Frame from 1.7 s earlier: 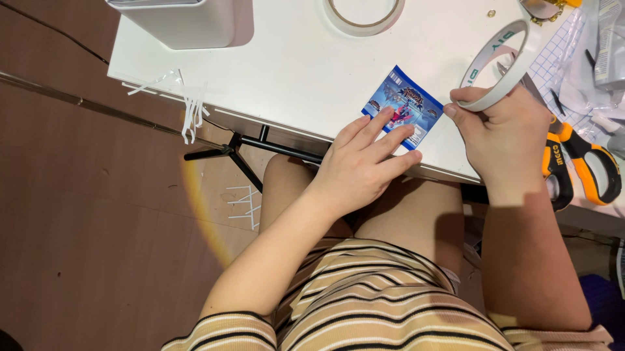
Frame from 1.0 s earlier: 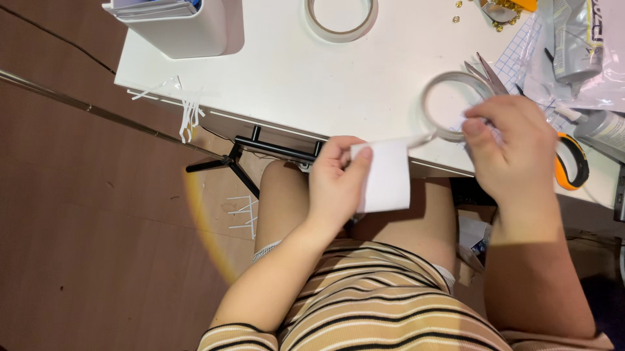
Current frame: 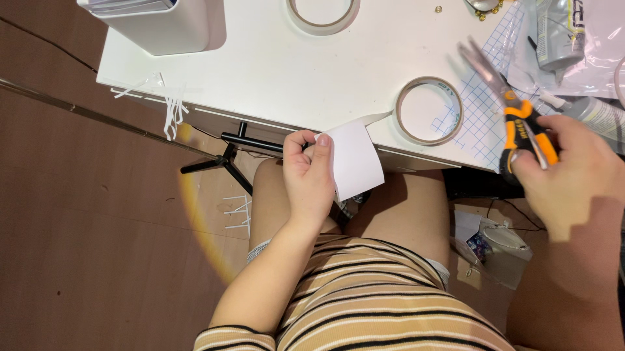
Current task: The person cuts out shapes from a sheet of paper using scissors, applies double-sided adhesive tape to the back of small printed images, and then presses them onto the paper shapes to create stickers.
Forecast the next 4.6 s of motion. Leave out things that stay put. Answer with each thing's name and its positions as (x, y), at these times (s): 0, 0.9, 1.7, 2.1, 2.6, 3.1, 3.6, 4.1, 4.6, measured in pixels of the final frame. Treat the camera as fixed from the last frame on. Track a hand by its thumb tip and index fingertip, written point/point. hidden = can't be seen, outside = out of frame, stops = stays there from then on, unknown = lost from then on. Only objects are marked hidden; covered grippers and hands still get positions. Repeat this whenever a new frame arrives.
blue printed wrapper with red figure and white back: (353, 161) (363, 168) (361, 172) (343, 141) (465, 123) (430, 136) (405, 200) (370, 164) (371, 165)
orange and black scissors: (514, 105) (399, 186) (396, 186) (398, 193) (403, 206) (490, 190) (501, 150) (439, 176) (410, 208)
left hand: (324, 139)/(317, 143) (328, 148)/(324, 149) (329, 152)/(324, 153) (290, 133)/(291, 132) (442, 74)/(439, 84) (439, 81)/(433, 71) (396, 167)/(413, 144) (396, 179)/(376, 138) (381, 172)/(364, 131)
right hand: (524, 156)/(540, 121) (406, 221)/(395, 187) (400, 222)/(396, 190) (450, 238)/(393, 203) (479, 254)/(395, 220) (464, 199)/(436, 206) (439, 206)/(455, 158) (437, 250)/(419, 174) (417, 272)/(397, 196)

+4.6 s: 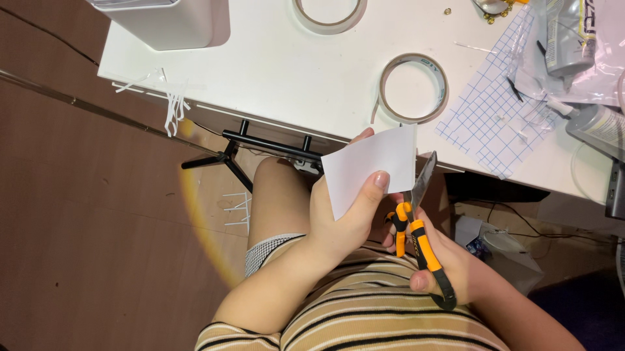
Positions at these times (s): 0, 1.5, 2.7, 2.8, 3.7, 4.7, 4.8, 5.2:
blue printed wrapper with red figure and white back: (371, 168) (369, 173) (380, 175) (379, 176) (385, 181) hidden hidden hidden
orange and black scissors: (409, 212) (405, 212) (412, 214) (413, 214) (418, 212) (424, 202) (426, 205) (436, 197)
left hand: (381, 176)/(365, 133) (380, 182)/(366, 143) (388, 184)/(376, 145) (389, 185)/(376, 145) (391, 191)/(381, 153) unknown
right hand: (414, 277)/(397, 200) (391, 262)/(388, 211) (400, 265)/(393, 215) (401, 267)/(392, 215) (396, 258)/(396, 209) (403, 246)/(410, 195) (400, 245)/(413, 196) (452, 219)/(451, 183)

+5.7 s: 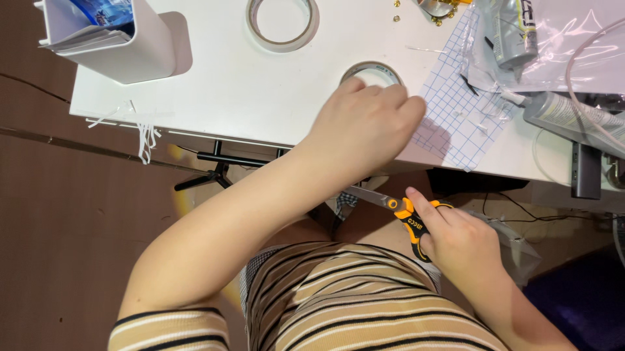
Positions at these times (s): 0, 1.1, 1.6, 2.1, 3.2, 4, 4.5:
thin tape roll with green lettering inside: (372, 86) (372, 86) (372, 86) (382, 75) (463, 64) stops
orange and black scissors: (398, 206) (534, 174) (489, 123) (466, 88) (470, 95) stops
stack of blue printed wrappers: (90, 38) (90, 38) (90, 38) (90, 38) (108, 33) (77, 15) (90, 10)
left hand: (403, 117)/(401, 115) (472, 121)/(461, 124) (451, 150)/(451, 115) (372, 112)/(377, 100) (82, 41)/(85, 39) (16, 8)/(12, 27) (50, 11)/(42, 18)
right hand: (435, 233)/(412, 191) (520, 223)/(544, 177) (500, 176)/(509, 126) (485, 143)/(489, 99) (362, 201)/(357, 177) (357, 200)/(352, 178) (248, 148)/(234, 110)

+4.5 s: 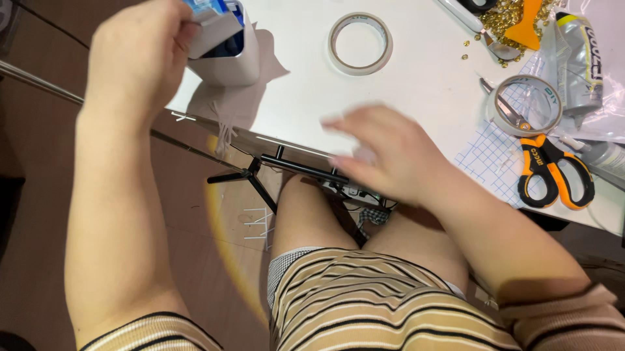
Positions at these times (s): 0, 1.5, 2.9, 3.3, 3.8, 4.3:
blue printed wrapper with red figure and white back: hidden (387, 95) (431, 103) (424, 107) (422, 106) (411, 99)
stack of blue printed wrappers: (212, 26) (391, 91) (431, 99) (424, 103) (421, 102) (411, 99)
left hand: (184, 26)/(176, 30) (265, 19)/outside (419, 121)/(403, 52) (410, 121)/(400, 70) (408, 118)/(416, 93) (398, 93)/(390, 75)
right hand: (333, 160)/(326, 125) (395, 115)/(399, 109) (439, 111)/(473, 70) (433, 116)/(444, 81) (439, 111)/(443, 77) (434, 96)/(451, 63)

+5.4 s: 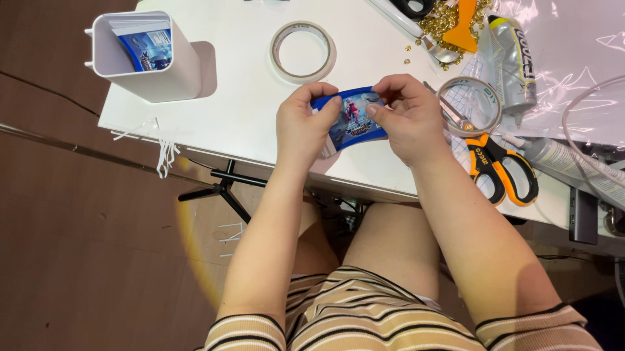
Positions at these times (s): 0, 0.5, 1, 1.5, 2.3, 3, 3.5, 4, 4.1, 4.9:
blue printed wrapper with red figure and white back: (353, 118) (354, 113) (357, 101) (400, 64) (401, 78) (405, 77) (366, 101) (346, 94) (339, 99) (372, 173)
thicker white tape roll: (302, 53) (302, 53) (302, 53) (302, 53) (302, 47) (317, 86) (301, 43) stops
stack of blue printed wrappers: (352, 118) (352, 116) (354, 114) (346, 104) (325, 62) stops
left hand: (337, 102)/(333, 91) (340, 99)/(334, 87) (333, 99)/(317, 75) (315, 92)/(314, 81) (318, 87)/(316, 83) (329, 133)/(335, 103) (330, 80)/(334, 63) (326, 118)/(317, 83) (325, 118)/(312, 80) (359, 177)/(357, 162)
right hand: (367, 107)/(376, 87) (368, 99)/(378, 84) (377, 90)/(388, 77) (414, 70)/(415, 73) (413, 85)/(421, 62) (414, 85)/(426, 62) (388, 95)/(395, 67) (344, 118)/(355, 88) (331, 131)/(346, 93) (371, 181)/(377, 162)

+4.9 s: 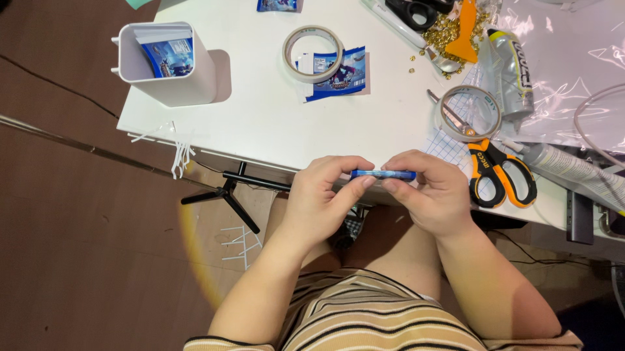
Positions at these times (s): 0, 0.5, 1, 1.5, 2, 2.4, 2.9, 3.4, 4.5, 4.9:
blue printed wrapper with red figure and white back: (383, 175) (389, 198) (371, 167) (364, 150) (364, 150) (365, 152) (364, 150) (369, 151) (361, 155) (355, 157)
left hand: (371, 180)/(369, 165) (383, 199)/(383, 191) (371, 159)/(372, 140) (365, 156)/(367, 148) (365, 156)/(365, 151) (366, 156)/(367, 151) (366, 155)/(366, 151) (365, 152)/(377, 138) (353, 166)/(345, 155) (356, 168)/(355, 157)
right hand: (381, 184)/(387, 166) (399, 200)/(400, 195) (385, 172)/(387, 171) (379, 157)/(382, 156) (380, 142)/(379, 142) (372, 126)/(377, 130) (381, 155)/(394, 161) (392, 186)/(395, 177) (379, 164)/(388, 150) (375, 162)/(381, 153)

